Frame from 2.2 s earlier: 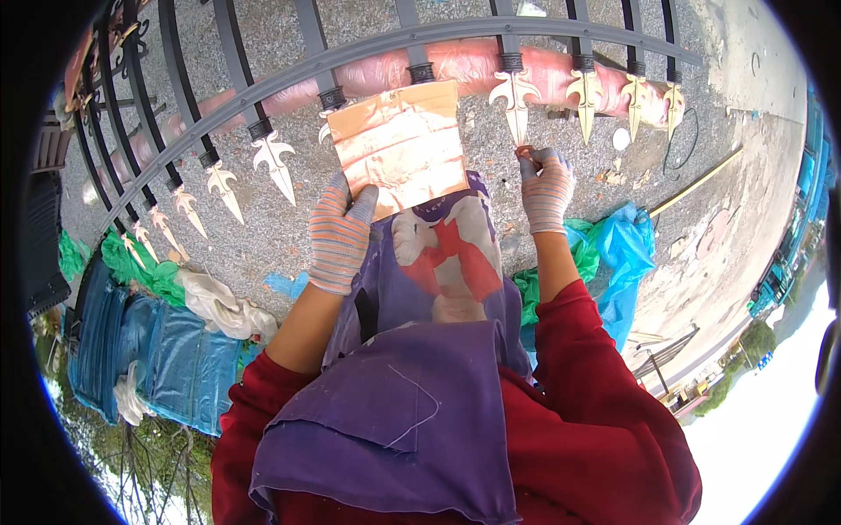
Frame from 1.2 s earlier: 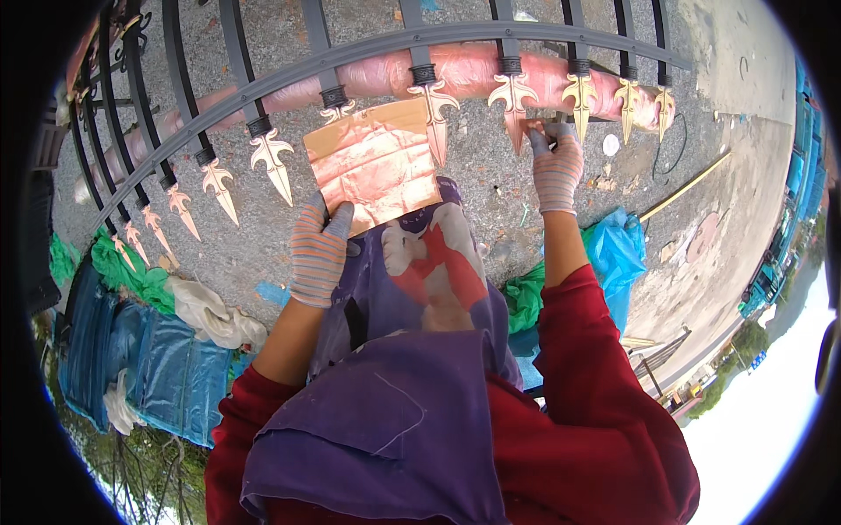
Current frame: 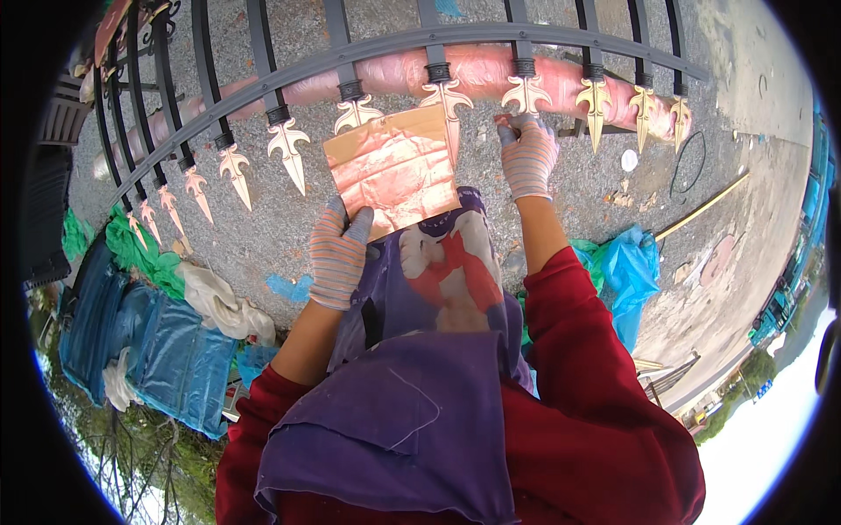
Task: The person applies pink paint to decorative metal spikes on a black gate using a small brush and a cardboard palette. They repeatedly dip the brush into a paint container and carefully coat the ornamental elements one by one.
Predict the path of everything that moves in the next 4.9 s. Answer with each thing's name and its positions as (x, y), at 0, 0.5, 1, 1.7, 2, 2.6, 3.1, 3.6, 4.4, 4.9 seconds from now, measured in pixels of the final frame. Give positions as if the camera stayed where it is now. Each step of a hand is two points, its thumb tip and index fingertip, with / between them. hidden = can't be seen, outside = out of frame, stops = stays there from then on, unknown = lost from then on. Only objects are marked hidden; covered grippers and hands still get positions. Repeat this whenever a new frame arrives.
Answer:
cardboard palette with pink paint: (393, 171) (378, 192) (368, 204) (291, 232) (288, 245) (277, 285) (224, 319) (175, 328) (158, 337) (87, 275)
small paint-soaked sponge: (503, 121) (538, 131) (551, 108) (553, 215) (540, 105) (446, 109) outside (86, 398) (65, 301) (86, 202)
left hand: (337, 229)/(329, 233) (344, 242)/(346, 246) (347, 259)/(351, 247) (292, 277)/(290, 262) (296, 283)/(294, 272) (295, 317)/(291, 307) (239, 338)/(241, 330) (196, 344)/(197, 338) (163, 345)/(167, 342) (93, 287)/(95, 283)
right hand: (506, 126)/(515, 125) (536, 129)/(547, 132) (547, 111)/(557, 113) (548, 216)/(561, 212) (538, 115)/(551, 108) (458, 142)/(455, 114) outside (139, 475)/(138, 477) (63, 295)/(65, 291) (87, 205)/(90, 193)

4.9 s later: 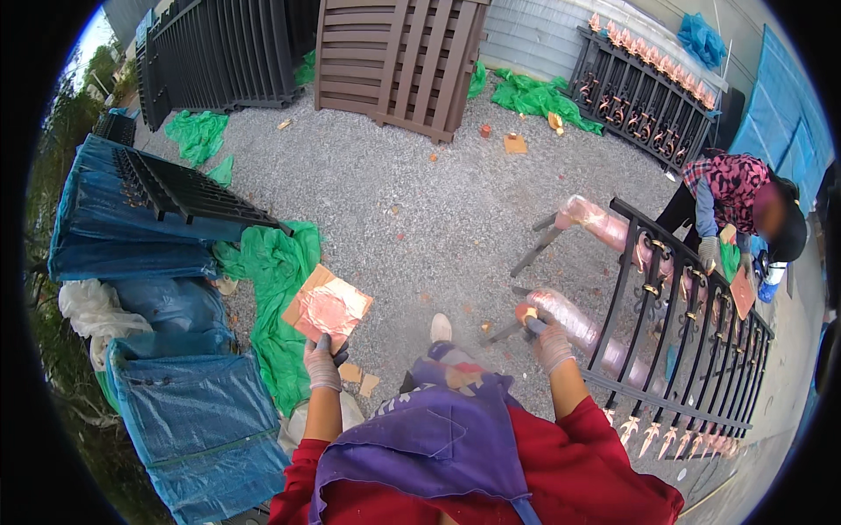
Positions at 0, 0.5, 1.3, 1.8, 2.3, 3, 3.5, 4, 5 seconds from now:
cardboard palette with pink paint: (327, 308) (341, 224) (440, 94) (473, 127) (471, 138) (467, 133) (464, 129) (459, 134) (469, 130)
small paint-soaked sponge: (526, 312) (451, 190) (530, 172) (519, 154) (513, 160) (496, 148) stops
left hand: (324, 336)/(322, 331) (333, 239)/(332, 240) (431, 99)/(429, 102) (468, 127)/(466, 131) (467, 135)/(465, 142) (464, 132)/(462, 136) (462, 128)/(459, 133) (458, 132)/(455, 137) (466, 129)/(463, 134)
right hand: (526, 318)/(528, 308) (455, 204)/(461, 199) (528, 180)/(533, 185) (521, 159)/(523, 162) (516, 165)/(517, 166) (479, 148)/(491, 142) (482, 150)/(491, 147) (482, 132)/(488, 133) (489, 131)/(503, 124)

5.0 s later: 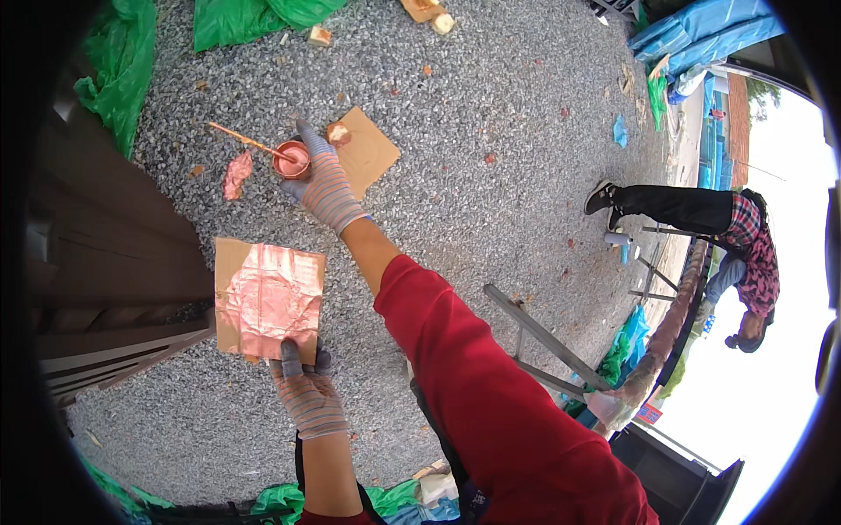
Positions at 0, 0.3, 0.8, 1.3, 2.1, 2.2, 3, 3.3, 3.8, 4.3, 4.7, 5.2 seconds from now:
cardboard palette with pink paint: (269, 301) (259, 272) (259, 272) (272, 231) (279, 215) (286, 207) (297, 220) (320, 220) (326, 220) (332, 228) (333, 225) (334, 216)
pink paint cup with stirring stick: (292, 160) (330, 144) (312, 138) (299, 110) (313, 94) (321, 91) (300, 108) stops
left hand: (284, 343)/(278, 337) (273, 321)/(265, 312) (269, 306)/(259, 291) (274, 265)/(270, 254) (282, 244)/(279, 232) (284, 240)/(281, 227) (292, 248)/(292, 239) (315, 253)/(312, 244) (319, 257)/(319, 251) (327, 259)/(325, 252) (330, 257)/(329, 251) (316, 288)/(323, 275)
right hand: (282, 187)/(300, 124) (307, 173)/(336, 109) (323, 119)/(332, 98) (296, 114)/(319, 73) (320, 97)/(350, 51) (323, 96)/(352, 51) (269, 120)/(272, 102) (255, 138)/(257, 129) (248, 114)/(250, 100) (291, 130)/(289, 119) (278, 151)/(283, 133) (186, 140)/(200, 114)

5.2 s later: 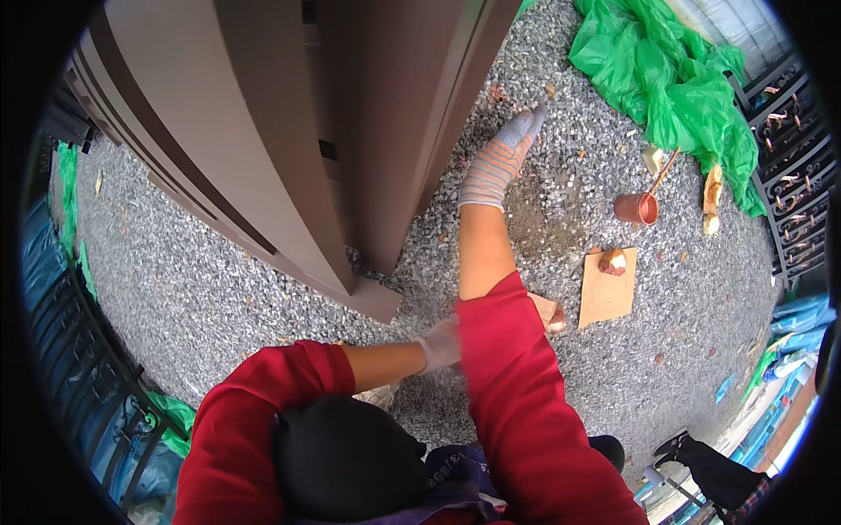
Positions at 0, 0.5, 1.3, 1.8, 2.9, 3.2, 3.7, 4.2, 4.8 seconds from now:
cardboard palette with pink paint: (540, 310) (494, 326) (497, 327) (506, 339) (515, 278) (516, 222) (551, 204) (566, 199) (572, 200)
left hand: (466, 352)/(478, 345) (481, 337)/(481, 328) (471, 342)/(467, 330) (477, 347)/(471, 339) (485, 301)/(487, 292) (497, 254)/(498, 239) (529, 234)/(528, 223) (542, 230)/(533, 224) (553, 228)/(545, 220)
right hand: (526, 117)/(539, 110) (543, 94)/(549, 92) (535, 91)/(537, 80) (476, 244)/(461, 241) (663, 202)/(662, 183) (648, 244)/(667, 239) (619, 207)/(645, 199) (620, 206)/(643, 185) (619, 218)/(629, 183)

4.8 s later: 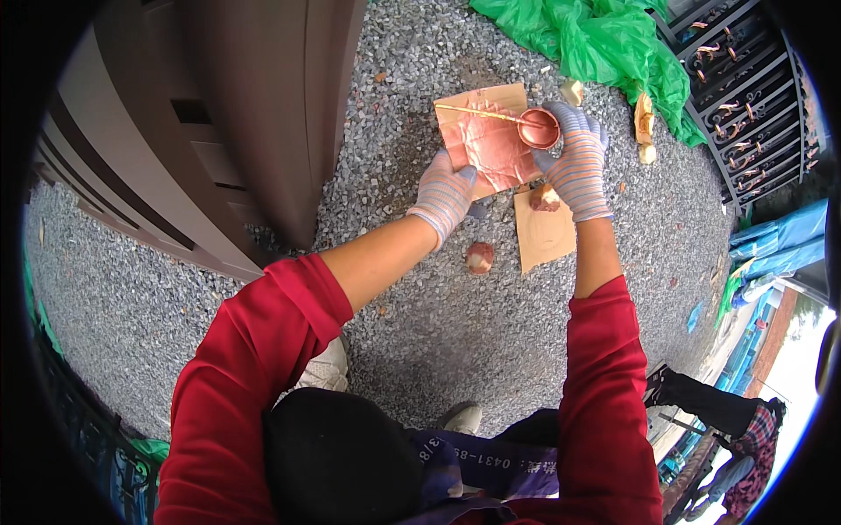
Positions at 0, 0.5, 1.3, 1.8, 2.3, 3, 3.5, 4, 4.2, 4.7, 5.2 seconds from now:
cardboard palette with pink paint: (488, 139) (488, 141) (488, 142) (488, 143) (477, 166) (462, 205) (449, 229) (470, 251) (484, 288) (482, 295) (485, 298)
pink paint cup with stirring stick: (539, 129) (534, 130) (544, 130) (560, 124) (594, 125) (575, 122) stops
left hand: (472, 171)/(462, 165) (472, 171)/(460, 169) (470, 173)/(464, 167) (466, 174)/(464, 163) (456, 197)/(456, 181) (440, 236)/(439, 219) (448, 258)/(447, 256) (454, 275)/(451, 270) (461, 303)/(455, 299) (452, 314)/(443, 309) (453, 316)/(447, 307)
right hand: (541, 148)/(546, 109) (543, 147)/(542, 105) (542, 146)/(551, 111) (550, 139)/(570, 114) (579, 128)/(602, 121) (558, 133)/(581, 123) (422, 91)/(442, 62) (430, 164)/(407, 155) (407, 259)/(381, 262) (435, 224)/(408, 217) (432, 122)/(418, 112)

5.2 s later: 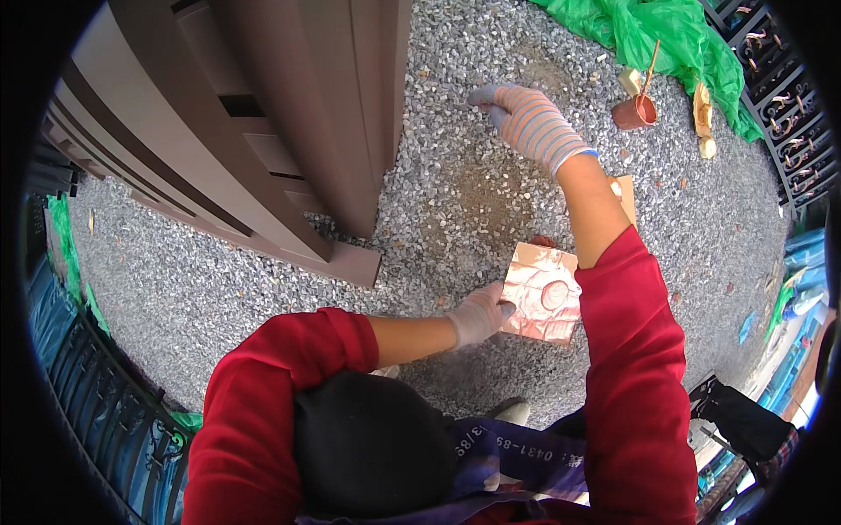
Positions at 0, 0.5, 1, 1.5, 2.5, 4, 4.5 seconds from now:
cardboard palette with pink paint: (544, 293) (495, 203) (478, 151) (485, 156) (515, 133) (517, 123) (690, 174)
small paint-soaked sponge: (543, 241) (543, 241) (543, 241) (543, 241) (543, 241) (657, 232) (754, 383)
pink paint cup with stirring stick: (635, 113) (635, 113) (635, 113) (637, 108) (702, 211) stops
left hand: (511, 310)/(506, 300) (469, 236)/(471, 224) (457, 191)/(450, 171) (461, 197)/(454, 174) (489, 171)/(486, 155) (493, 160)/(487, 144) (669, 226)/(657, 189)
right hand: (492, 111)/(477, 102) (678, 221)/(690, 193) (618, 178)/(646, 162) (605, 101)/(631, 103) (682, 199)/(700, 210) (665, 241)/(665, 218) (748, 406)/(750, 376)

